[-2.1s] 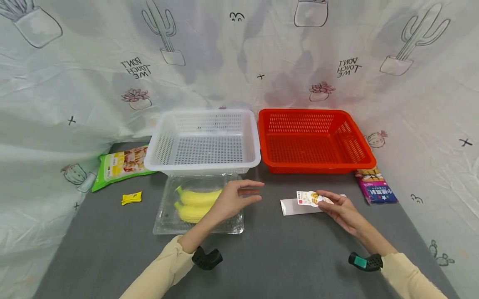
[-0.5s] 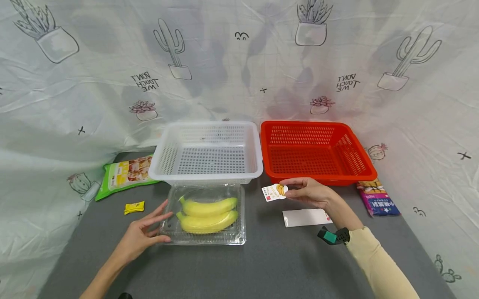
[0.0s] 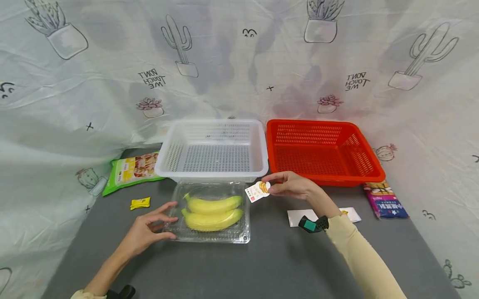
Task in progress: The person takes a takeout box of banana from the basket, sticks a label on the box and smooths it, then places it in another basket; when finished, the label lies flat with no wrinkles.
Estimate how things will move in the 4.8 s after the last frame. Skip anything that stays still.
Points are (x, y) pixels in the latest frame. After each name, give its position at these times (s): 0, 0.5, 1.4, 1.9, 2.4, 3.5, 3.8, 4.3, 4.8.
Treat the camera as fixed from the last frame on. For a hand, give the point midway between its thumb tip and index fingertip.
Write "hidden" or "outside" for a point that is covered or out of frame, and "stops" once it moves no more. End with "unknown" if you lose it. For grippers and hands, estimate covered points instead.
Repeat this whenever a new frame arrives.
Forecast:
white banana label sticker: (257, 191) (238, 188) (216, 200) (211, 203) stops
right hand: (263, 187) (242, 183) (214, 193) (207, 197) (207, 198) (206, 199) (205, 196) (205, 190) (203, 195)

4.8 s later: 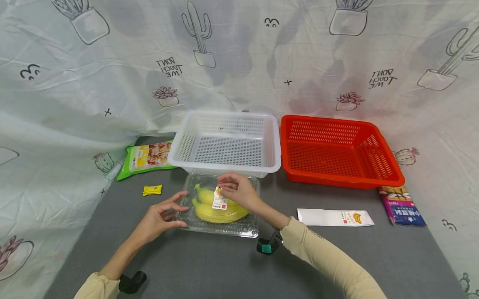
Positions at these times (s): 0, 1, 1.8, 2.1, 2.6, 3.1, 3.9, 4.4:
right hand: (215, 188) (209, 217) (243, 215) (260, 211) (308, 192) (345, 183) (388, 185) (387, 186)

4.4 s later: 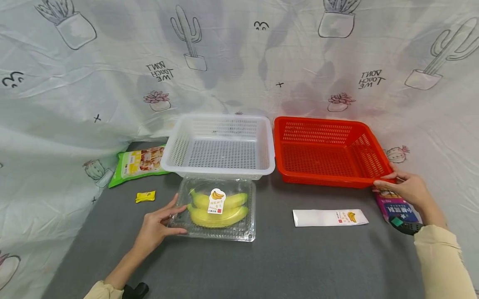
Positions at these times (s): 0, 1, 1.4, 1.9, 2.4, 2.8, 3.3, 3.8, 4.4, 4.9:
clear plastic box of bananas: (215, 208) (231, 214) (236, 200) (244, 176) (273, 160) (297, 152) (316, 146) (328, 139) (329, 148) (329, 155)
white banana label sticker: (216, 201) (232, 205) (237, 190) (247, 167) (274, 149) (297, 141) (316, 133) (329, 126) (332, 137) (332, 149)
left hand: (182, 221) (193, 227) (196, 214) (207, 188) (238, 166) (262, 156) (284, 149) (305, 138) (314, 144) (311, 155)

